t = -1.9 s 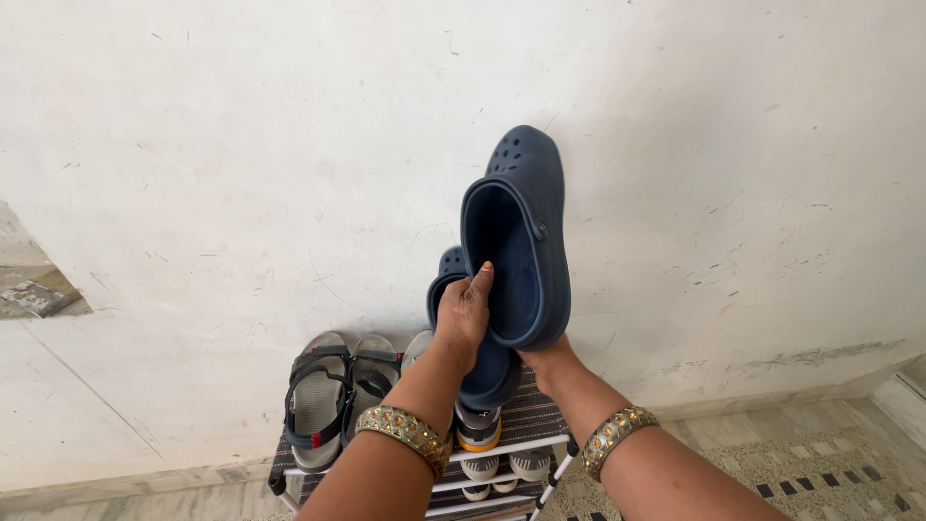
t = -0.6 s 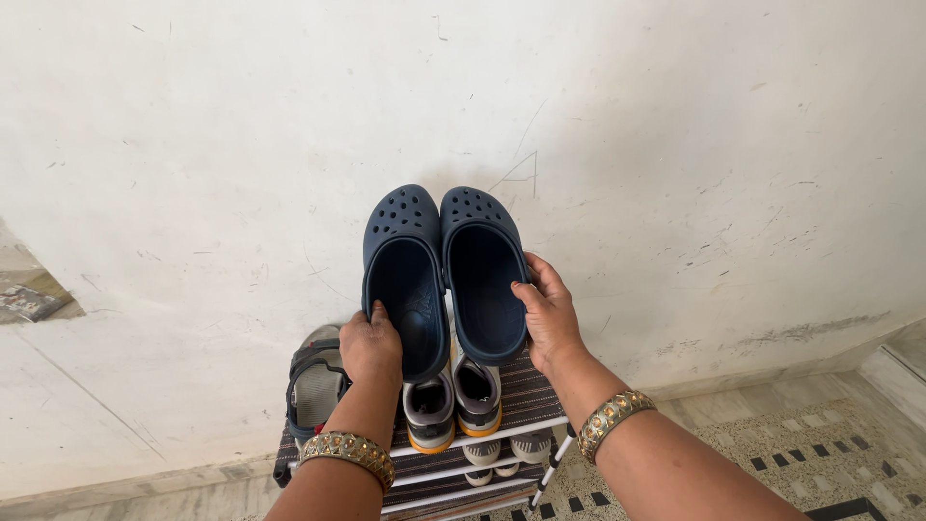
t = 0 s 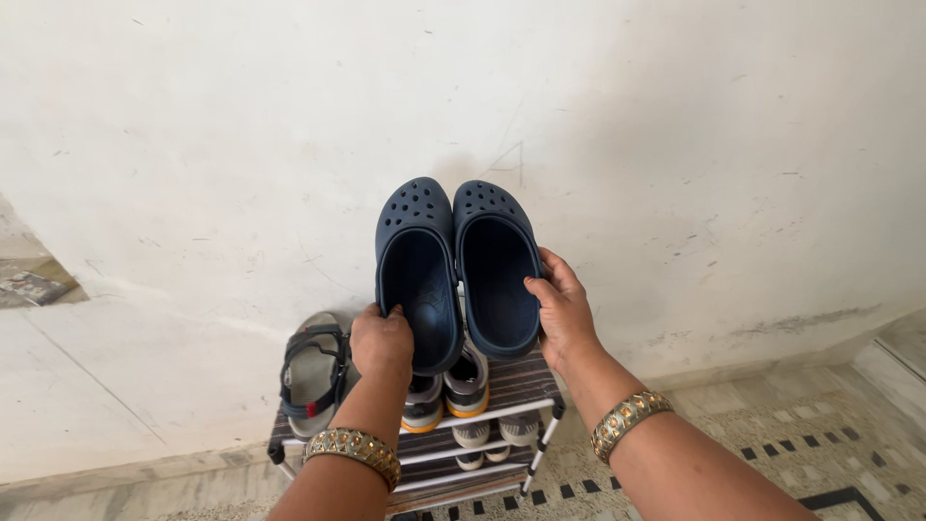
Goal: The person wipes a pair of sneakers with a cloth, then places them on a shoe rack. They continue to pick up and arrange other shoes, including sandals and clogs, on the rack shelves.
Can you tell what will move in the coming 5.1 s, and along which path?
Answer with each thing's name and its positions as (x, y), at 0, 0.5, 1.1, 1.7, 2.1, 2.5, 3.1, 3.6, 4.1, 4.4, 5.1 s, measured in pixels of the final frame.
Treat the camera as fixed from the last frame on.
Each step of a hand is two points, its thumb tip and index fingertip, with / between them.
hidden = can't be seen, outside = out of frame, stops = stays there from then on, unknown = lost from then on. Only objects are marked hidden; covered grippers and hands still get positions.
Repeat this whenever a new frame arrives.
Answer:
navy blue clog (left foot): (417, 275) (497, 324) (487, 346) (433, 372) (459, 425) (458, 495) (400, 515) outside outside (360, 520) (347, 492)
navy blue clog (right foot): (496, 269) (580, 320) (572, 340) (523, 376) (546, 430) (537, 497) (475, 507) outside outside (425, 509) (406, 481)
left hand: (397, 306)/(390, 310) (480, 362)/(466, 360) (471, 394)/(457, 381) (414, 418)/(399, 401) (442, 476)/(426, 447) outside outside outside outside outside (337, 518)/(318, 504)
right hand: (526, 282)/(529, 251) (618, 330)/(616, 297) (612, 358)/(609, 319) (560, 399)/(563, 357) (581, 462)/(585, 415) (571, 520)/(573, 475) (504, 520)/(503, 485) outside/(480, 513) outside/(458, 503) outside/(449, 489) (426, 483)/(426, 456)

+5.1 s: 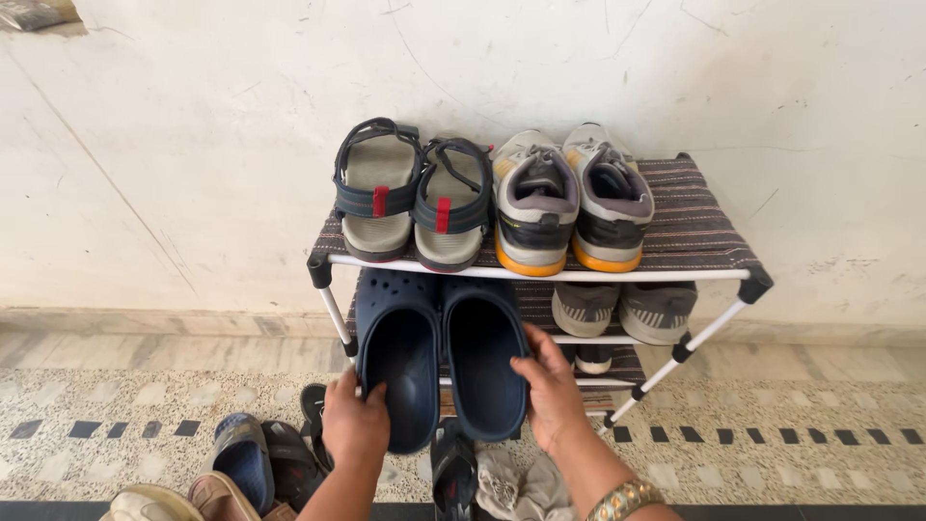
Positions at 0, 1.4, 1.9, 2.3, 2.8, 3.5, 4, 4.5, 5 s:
navy blue clog (left foot): (398, 357) (408, 290) (404, 277) (397, 272) (377, 268) (394, 269) stops
navy blue clog (right foot): (483, 355) (474, 293) (470, 282) (461, 276) (446, 278) (451, 276) stops
gray lace-up sneaker with red insole: (583, 308) (583, 308) (583, 308) (583, 308) (583, 308) (583, 308) (583, 308) (590, 274) (588, 277)
gray lace-up sneaker with red insole: (655, 311) (655, 311) (655, 311) (655, 311) (655, 311) (655, 311) (655, 311) (652, 284) (649, 284)
left hand: (380, 389)/(357, 368) (430, 350)/(399, 291) (425, 331)/(412, 289) (415, 317)/(412, 291) (422, 332)/(416, 282) (484, 342)/(476, 289) (592, 318)/(585, 245) (602, 287)/(585, 256) (594, 279)/(584, 263)
right hand: (515, 360)/(516, 328) (471, 357)/(482, 278) (464, 340)/(469, 301) (455, 329)/(460, 307) (442, 328)/(466, 275) (493, 341)/(510, 289) (652, 318)/(692, 269) (638, 321)/(687, 256) (645, 316)/(678, 260)

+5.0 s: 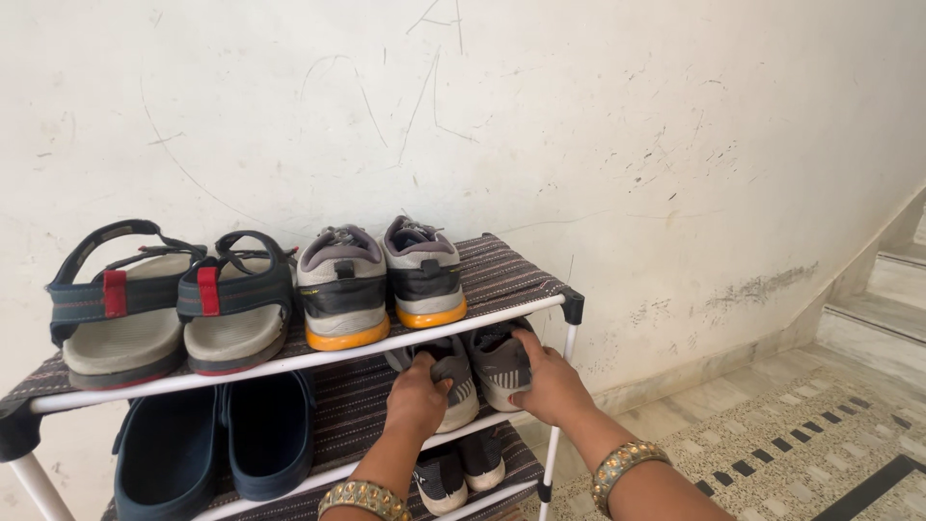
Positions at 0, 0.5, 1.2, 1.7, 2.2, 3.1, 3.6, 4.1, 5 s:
gray lace-up sneaker with red insole: (438, 379) (443, 382) (453, 442) (454, 465) (459, 486) (448, 517) (453, 508) (469, 507) outside
gray lace-up sneaker with red insole: (502, 365) (507, 370) (533, 424) (538, 436) (544, 453) (533, 471) (540, 450) (571, 455) outside
left hand: (448, 382)/(434, 369) (457, 385)/(439, 373) outside/(475, 515) outside outside outside outside outside outside
right hand: (513, 401)/(518, 331) (515, 380)/(526, 349) outside/(569, 509) outside/(566, 514) outside outside outside outside outside

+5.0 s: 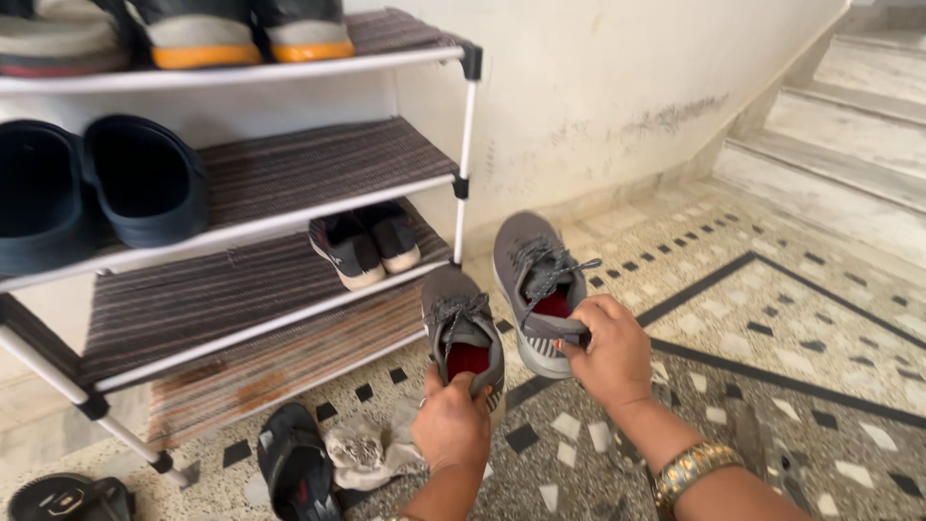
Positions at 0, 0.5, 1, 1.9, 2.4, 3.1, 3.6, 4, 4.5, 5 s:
gray lace-up sneaker with red insole: (463, 336) (496, 383) (514, 403) (511, 431) (511, 431) (511, 431) (511, 431) (511, 431) (511, 431) (509, 421)
gray lace-up sneaker with red insole: (540, 292) (555, 361) (568, 404) (566, 405) (565, 419) (574, 385) (481, 383) (449, 403) (453, 420) (455, 408)
left hand: (486, 392)/(472, 380) (514, 413)/(508, 409) (522, 452)/(522, 448) (585, 483)/(580, 452) (597, 499)/(579, 472) (581, 416)/(576, 412) (491, 426)/(483, 420) (461, 446)/(451, 437) (461, 469)/(456, 469) (497, 464)/(468, 442)
right hand: (562, 343)/(574, 326) (583, 395)/(584, 377) (587, 439)/(588, 418) (596, 474)/(593, 454) (621, 454)/(625, 433) (592, 397)/(604, 375) (505, 398)/(512, 368) (475, 417)/(478, 385) (507, 426)/(506, 394) (527, 447)/(537, 401)

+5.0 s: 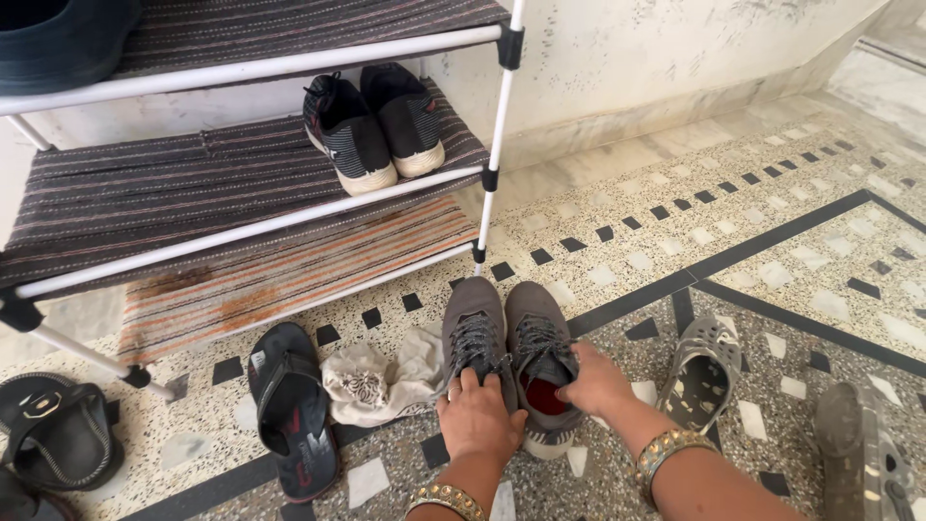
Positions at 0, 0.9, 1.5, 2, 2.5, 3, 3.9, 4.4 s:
gray lace-up sneaker with red insole: (541, 368) (539, 363) (565, 358) (585, 257) (556, 179) (483, 116) outside outside
gray lace-up sneaker with red insole: (476, 347) (474, 347) (476, 332) (465, 233) (382, 117) (277, 25) outside outside
left hand: (522, 419)/(489, 388) (494, 403)/(499, 407) (497, 385)/(505, 386) (508, 347)/(514, 350) (448, 304)/(461, 300) (361, 215)/(376, 214) (361, 13)/(380, 25) outside
right hand: (559, 399)/(577, 346) (570, 388)/(582, 350) (613, 345)/(604, 326) (661, 283)/(651, 245) (644, 212)/(644, 163) (593, 134)/(587, 85) outside outside

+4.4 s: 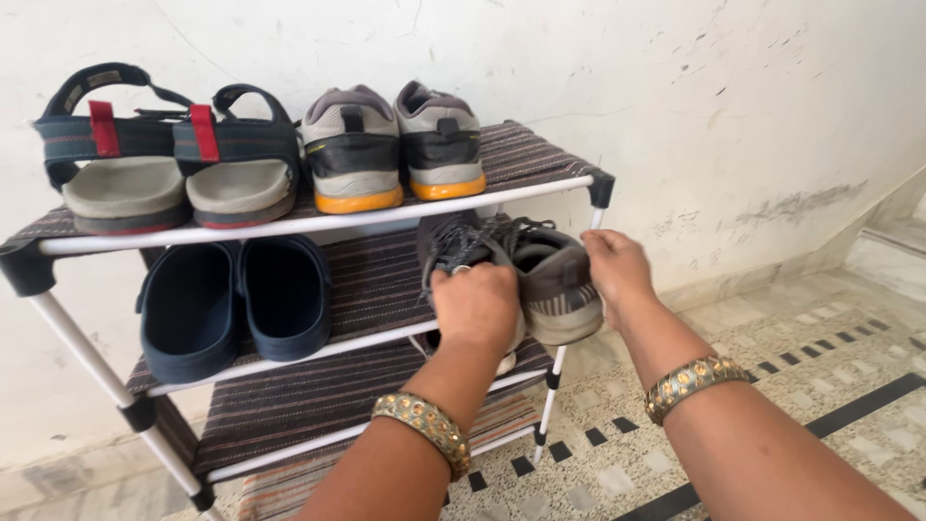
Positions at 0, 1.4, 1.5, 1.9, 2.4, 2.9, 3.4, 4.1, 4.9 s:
gray lace-up sneaker with red insole: (550, 278) (525, 255) (525, 256) (524, 249) stops
left hand: (495, 293)/(500, 297) (495, 282)/(454, 254) (493, 280)/(450, 254) (498, 284)/(438, 246) (504, 283)/(444, 248) (496, 286)/(442, 255) (497, 303)/(434, 238) (449, 376)/(410, 310) (324, 510)/(302, 455)
right hand: (582, 235)/(580, 234) (515, 270)/(538, 233) (515, 273)/(547, 226) (514, 300)/(560, 216) (516, 299)/(565, 221) (519, 302)/(563, 223) (534, 305)/(571, 249) (467, 352)/(483, 298) (310, 480)/(323, 397)

